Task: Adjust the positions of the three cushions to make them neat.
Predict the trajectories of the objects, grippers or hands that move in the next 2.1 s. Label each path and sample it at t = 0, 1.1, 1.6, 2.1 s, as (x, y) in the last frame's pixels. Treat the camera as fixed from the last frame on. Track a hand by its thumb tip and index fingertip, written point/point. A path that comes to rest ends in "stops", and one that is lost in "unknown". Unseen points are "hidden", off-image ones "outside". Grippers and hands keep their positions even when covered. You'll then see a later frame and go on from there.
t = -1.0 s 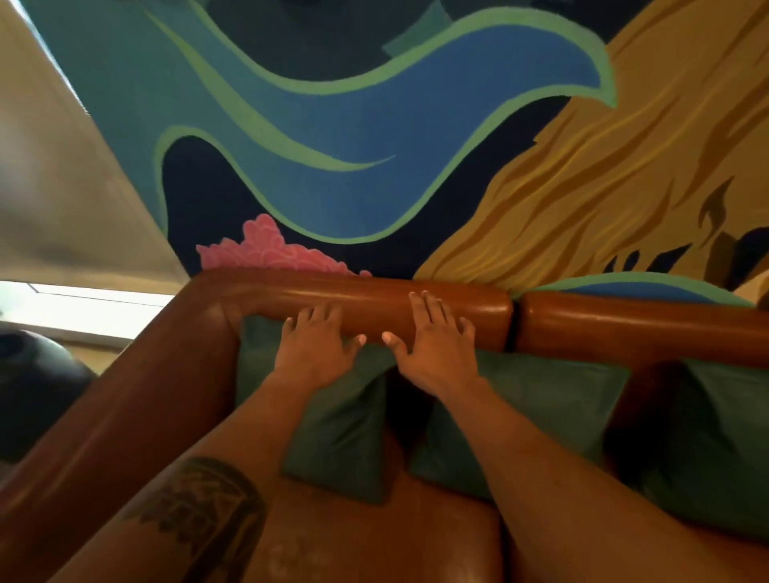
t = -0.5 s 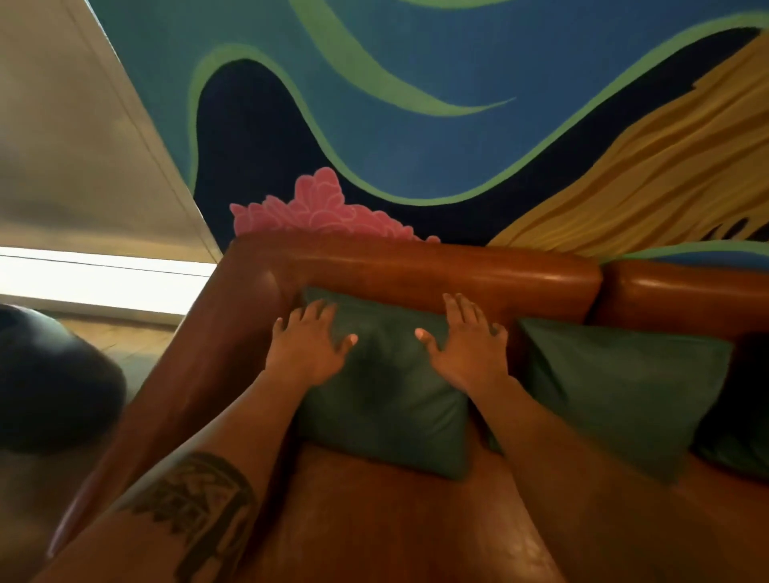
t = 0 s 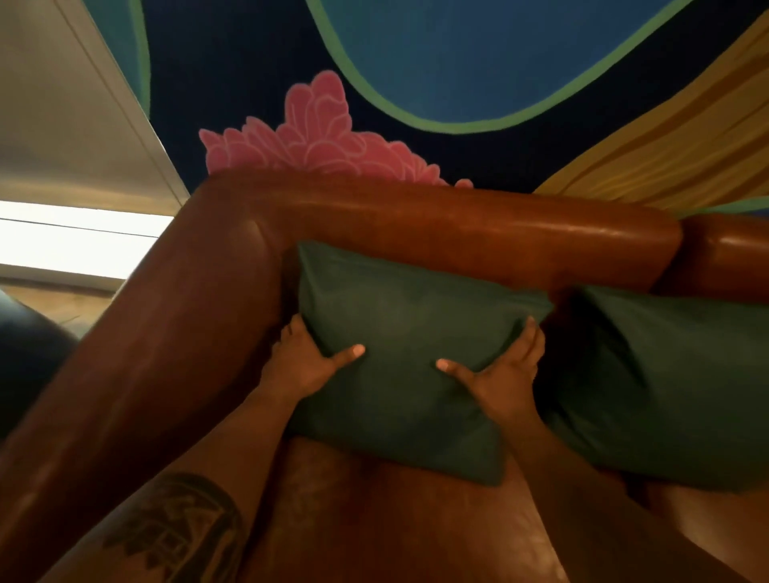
dark green cushion: (406, 358) (401, 336) (399, 324) (391, 332)
left hand: (367, 348)/(303, 316) (351, 351)/(304, 323) (386, 394)/(376, 328) (364, 369)/(273, 319)
right hand: (438, 362)/(529, 323) (434, 353)/(521, 309) (381, 372)/(390, 321) (439, 356)/(531, 329)

